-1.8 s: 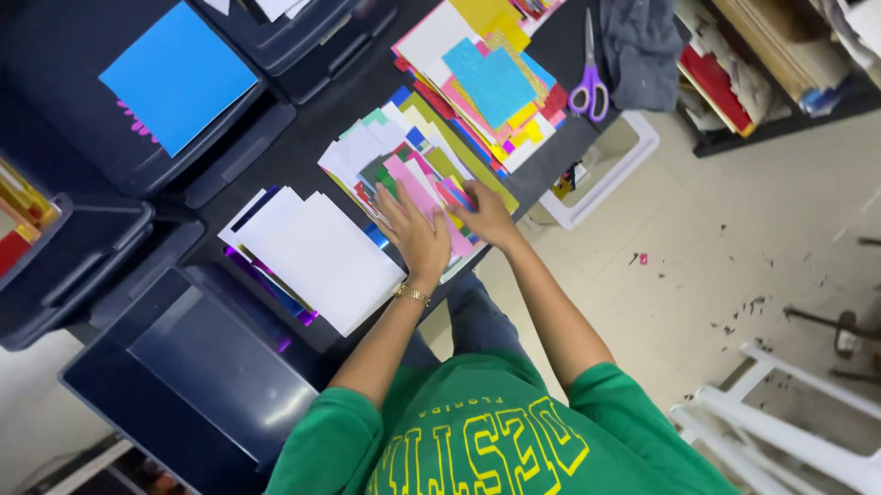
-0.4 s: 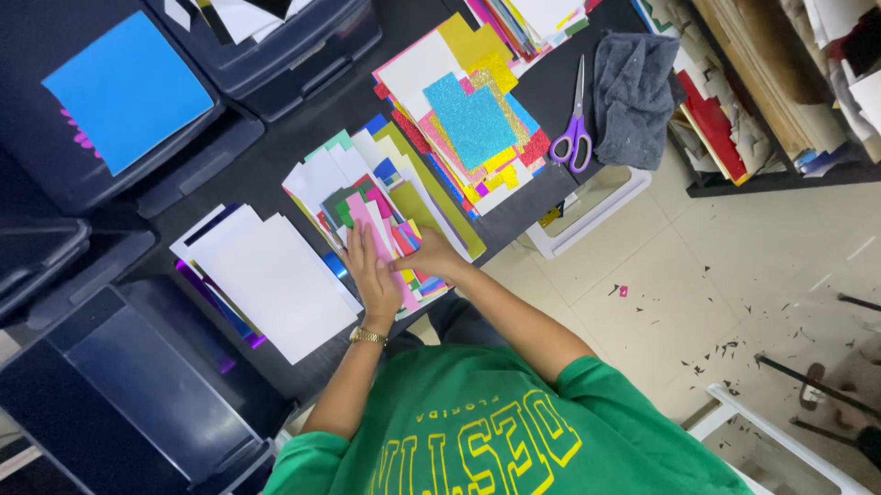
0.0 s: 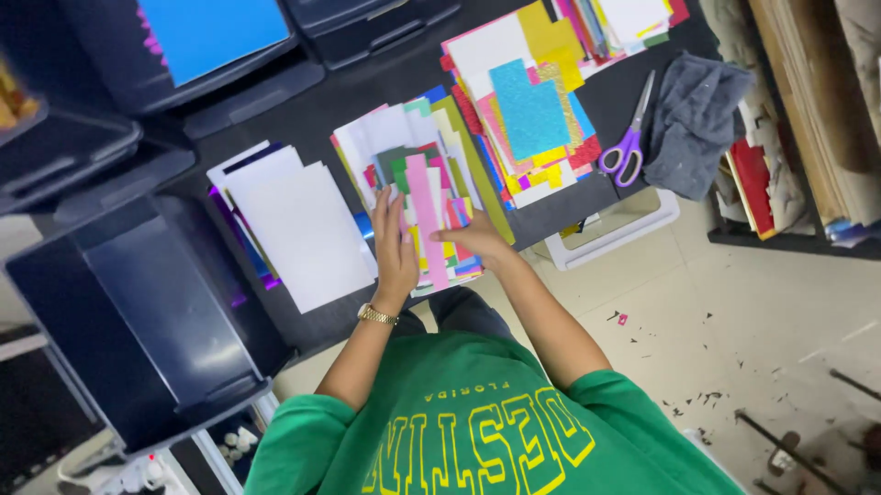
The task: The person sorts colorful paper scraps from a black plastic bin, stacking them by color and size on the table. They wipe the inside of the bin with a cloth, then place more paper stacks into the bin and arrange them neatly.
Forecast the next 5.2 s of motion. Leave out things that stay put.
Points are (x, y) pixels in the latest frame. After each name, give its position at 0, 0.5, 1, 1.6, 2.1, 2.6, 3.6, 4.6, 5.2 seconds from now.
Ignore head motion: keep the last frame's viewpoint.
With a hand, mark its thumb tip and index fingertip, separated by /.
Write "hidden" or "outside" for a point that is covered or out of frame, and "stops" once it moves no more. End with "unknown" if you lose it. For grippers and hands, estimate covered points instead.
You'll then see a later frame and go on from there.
stack of narrow colorful paper strips: (413, 203) (427, 220) (369, 250) (326, 258) (319, 265) (325, 246) stops
large paper stack with olive-green top sheet: (458, 162) (458, 162) (458, 162) (458, 162) (458, 162) (423, 199) (439, 190) (447, 163) (267, 225)
left hand: (401, 229)/(400, 194) (367, 259)/(329, 227) (312, 295)/(281, 269) (332, 323)/(331, 296) (359, 319)/(359, 287) (401, 271)/(393, 258) (415, 248)/(386, 248) (452, 231)/(421, 226) (299, 292)/(247, 268)
right hand: (434, 236)/(444, 215) (437, 269)/(450, 246) (368, 299)/(387, 278) (337, 304)/(364, 279) (485, 276)/(504, 268) (479, 228)/(489, 215) (464, 253)/(471, 229) (454, 232)/(478, 214) (327, 303)/(351, 266)

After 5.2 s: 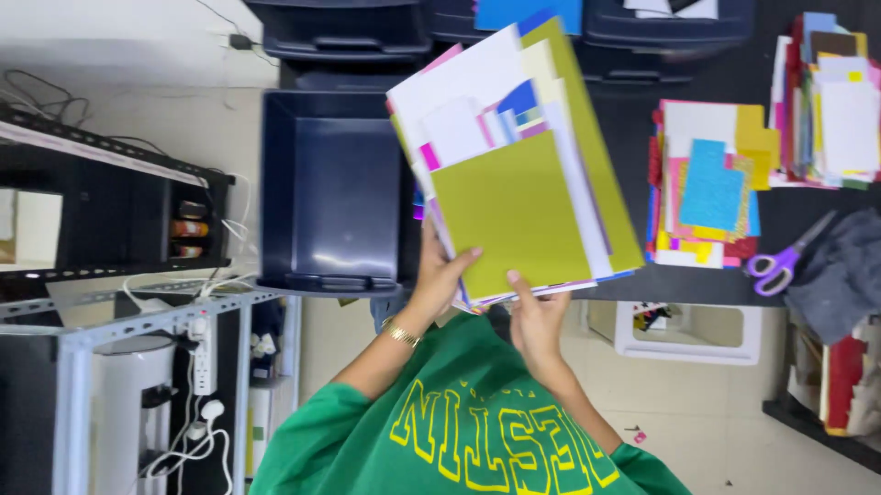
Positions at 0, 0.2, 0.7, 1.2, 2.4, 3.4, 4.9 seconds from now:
large paper stack with olive-green top sheet: (507, 179) (380, 194) (322, 209) (318, 206) (323, 170) (336, 175) (338, 190)
left hand: (477, 246)/(437, 206) (366, 253)/(332, 225) (301, 248)/(279, 213) (266, 210)/(251, 175) (322, 238)/(335, 192) (311, 261)/(341, 207) (501, 337)/(522, 282)
right hand: (505, 265)/(542, 246) (391, 266)/(418, 247) (308, 261)/(338, 258) (302, 249)/(332, 253) (314, 271)/(326, 262) (363, 281)/(376, 278) (523, 394)/(527, 377)

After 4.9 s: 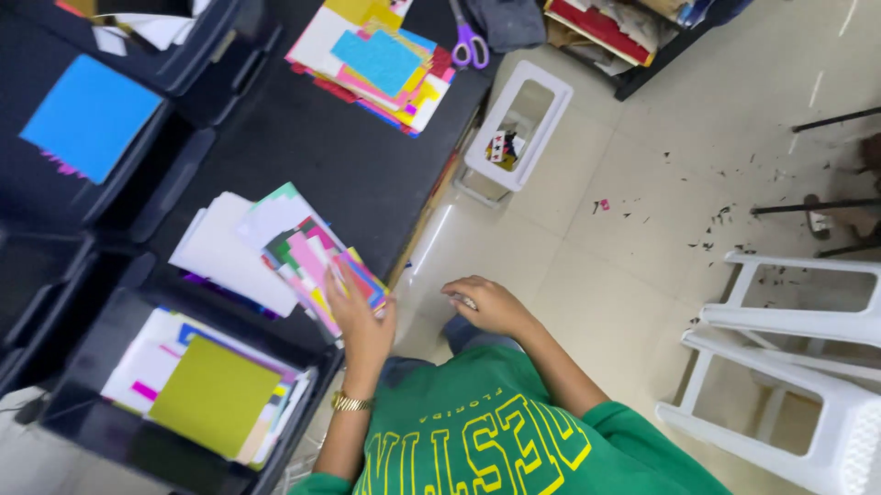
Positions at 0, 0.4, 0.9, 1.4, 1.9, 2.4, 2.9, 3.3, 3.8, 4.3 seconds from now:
small paper stack with white top and brown and blue tabs: hidden outside outside outside outside outside (374, 37) (365, 178) (355, 193) (353, 179)
dark red paper sheet: hidden hidden outside outside outside outside outside (393, 37) stops
left hand: (391, 301)/(342, 261) (457, 240)/(422, 195) (403, 52)/(360, 32) outside outside outside (376, 23)/(310, 24) (376, 173)/(312, 181) (372, 196)/(316, 195) (370, 178)/(318, 176)
right hand: (455, 305)/(444, 294) (537, 230)/(525, 219) (511, 47)/(506, 16) outside outside outside (384, 36)/(379, 22) (379, 173)/(376, 155) (381, 154)/(372, 109) (421, 55)/outside

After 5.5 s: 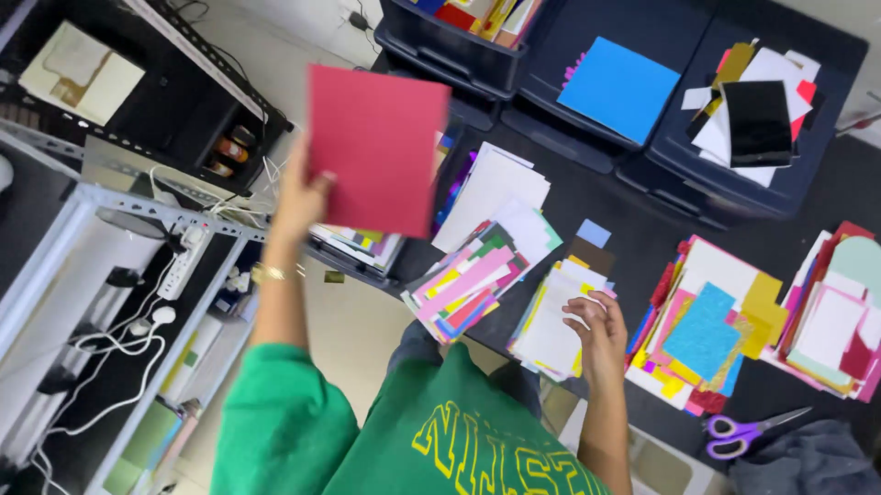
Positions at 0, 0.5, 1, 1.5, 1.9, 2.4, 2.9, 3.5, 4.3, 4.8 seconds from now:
dark red paper sheet: (374, 151) (384, 200) (369, 203) stops
paper stack with mint-green rounded sheet: (833, 309) (833, 309) (833, 309) (833, 309) (833, 309) (840, 310) (841, 304) (876, 335) (669, 344) (467, 282)
left hand: (336, 171)/(314, 127) (336, 191)/(346, 153) (407, 181)/(419, 147) (708, 311)/(749, 309) (793, 333)/(827, 340) (810, 333)/(836, 338) (822, 332)/(845, 334) outside/(853, 317) (640, 396)/(647, 353) (414, 320)/(430, 314)
right hand: (586, 309)/(590, 293) (579, 327)/(582, 319) (670, 407)/(677, 401) (826, 403)/(827, 404) (827, 392)/(843, 396) (843, 360)/(844, 374) (832, 329)/(835, 347) (866, 381)/(870, 396) (628, 423)/(660, 431) (439, 379)/(478, 373)

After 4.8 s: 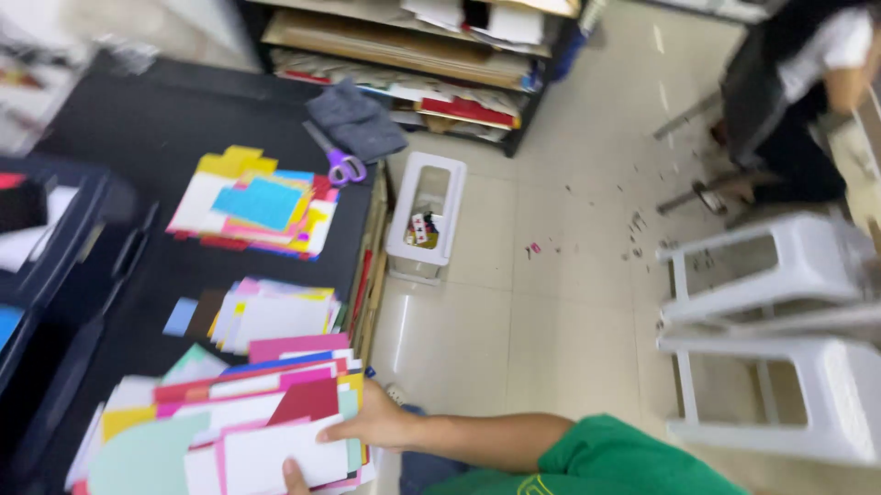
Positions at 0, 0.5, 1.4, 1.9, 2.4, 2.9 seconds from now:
paper stack with mint-green rounded sheet: (241, 433) outside outside outside outside outside
left hand: (298, 478)/(303, 453) outside outside outside outside outside
right hand: (326, 437)/(319, 392) outside outside outside outside (366, 359)/(375, 347)

